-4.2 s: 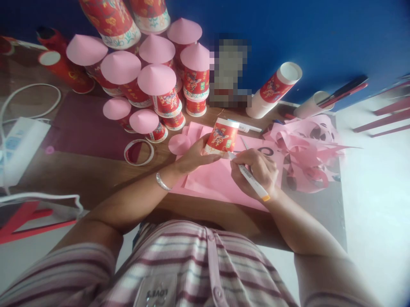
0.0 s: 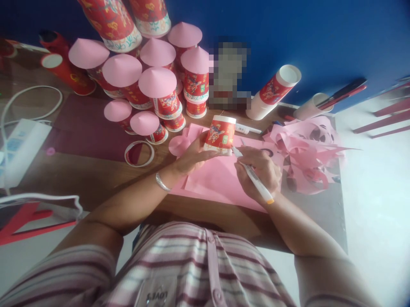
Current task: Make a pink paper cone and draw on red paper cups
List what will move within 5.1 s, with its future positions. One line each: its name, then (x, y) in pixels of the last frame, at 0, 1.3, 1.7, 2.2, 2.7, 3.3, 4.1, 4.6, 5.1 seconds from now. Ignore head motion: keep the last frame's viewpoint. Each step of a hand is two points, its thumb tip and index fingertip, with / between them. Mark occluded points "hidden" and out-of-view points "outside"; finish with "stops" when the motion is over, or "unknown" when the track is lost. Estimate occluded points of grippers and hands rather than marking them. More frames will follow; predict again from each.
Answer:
right hand: (235, 162)/(238, 162) (234, 166)/(234, 170) stops

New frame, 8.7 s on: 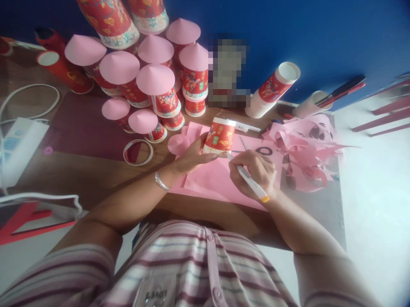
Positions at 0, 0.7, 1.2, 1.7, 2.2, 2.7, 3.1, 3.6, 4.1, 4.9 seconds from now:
white marker with orange end: (250, 180) (251, 179) (250, 179) (249, 180) (248, 180) (255, 165) (244, 158) (236, 166) (257, 174) (251, 175)
left hand: (220, 156)/(222, 135) (219, 155)/(222, 133) (220, 154)/(224, 135) (220, 154)/(224, 135) (220, 154)/(222, 134) (219, 153)/(223, 135) (213, 148)/(219, 134) (226, 156)/(224, 135) (220, 151)/(221, 134) (219, 151)/(220, 136)
right hand: (237, 161)/(235, 168) (237, 159)/(235, 167) (237, 160)/(235, 168) (236, 161)/(234, 168) (235, 161)/(233, 169) (238, 157)/(236, 155) (228, 153)/(229, 152) (231, 157)/(224, 158) (238, 158)/(236, 148) (231, 160)/(232, 160)

